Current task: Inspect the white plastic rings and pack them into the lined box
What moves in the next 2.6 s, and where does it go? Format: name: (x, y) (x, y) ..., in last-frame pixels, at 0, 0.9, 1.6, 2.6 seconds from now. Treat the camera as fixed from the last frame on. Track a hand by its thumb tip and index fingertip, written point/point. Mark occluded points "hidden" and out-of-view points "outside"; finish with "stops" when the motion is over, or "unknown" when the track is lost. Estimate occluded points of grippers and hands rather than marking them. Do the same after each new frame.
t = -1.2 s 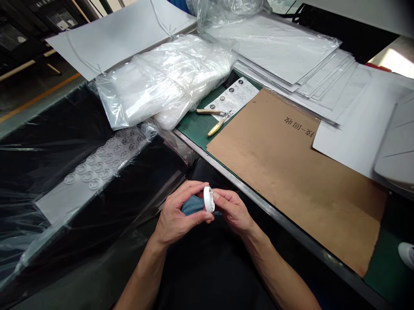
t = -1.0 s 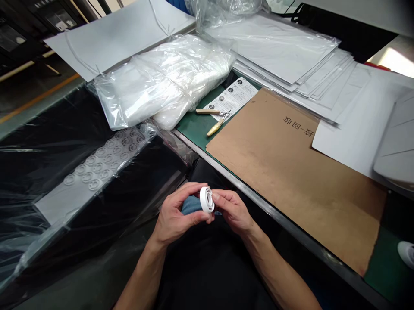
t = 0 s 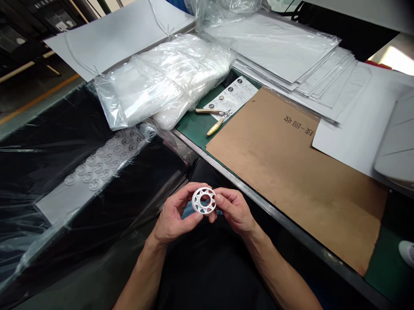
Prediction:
left hand: (204, 215)/(206, 189) (199, 201)/(202, 186) (205, 202)/(209, 186) (214, 219)/(207, 195)
right hand: (214, 197)/(205, 203) (211, 204)/(207, 199) (213, 192)/(206, 185) (214, 197)/(210, 191)

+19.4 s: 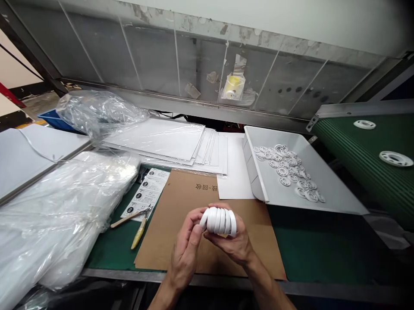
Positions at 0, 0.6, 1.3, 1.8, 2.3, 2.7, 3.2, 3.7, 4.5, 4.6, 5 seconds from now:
stack of white plastic rings: (220, 221) (219, 222) (218, 227) (217, 232) (229, 269) (215, 244) (212, 242) (215, 245) (213, 241) (214, 240) (204, 238)
white plastic ring: hidden hidden hidden hidden hidden hidden (196, 238) (196, 240) (193, 244) (189, 242) (181, 239)
left hand: (202, 225)/(208, 217) (204, 226)/(203, 228) (212, 232)/(211, 209) (212, 236)/(211, 216) unknown
right hand: (204, 236)/(211, 209) (203, 235)/(210, 209) (205, 243)/(215, 204) (207, 247)/(212, 217) (219, 276)/(218, 242) (204, 261)/(215, 217) (201, 263)/(214, 216) (198, 265)/(206, 225) (195, 265)/(198, 231) (195, 260)/(200, 228) (193, 252)/(191, 238)

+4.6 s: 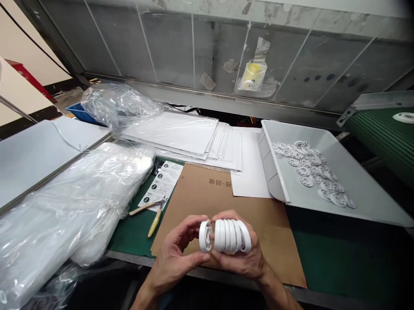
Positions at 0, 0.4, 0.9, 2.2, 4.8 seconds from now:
stack of white plastic rings: (232, 237) (221, 233) (218, 234) (230, 239) hidden
white plastic ring: (206, 236) (198, 231) (194, 228) (202, 242) hidden
left hand: (210, 257)/(207, 221) (204, 249)/(195, 216) (200, 237)/(195, 222) (201, 248)/(198, 229) outside
right hand: (213, 254)/(217, 222) (210, 246)/(207, 232) (208, 250)/(204, 238) (213, 262)/(214, 231) unknown

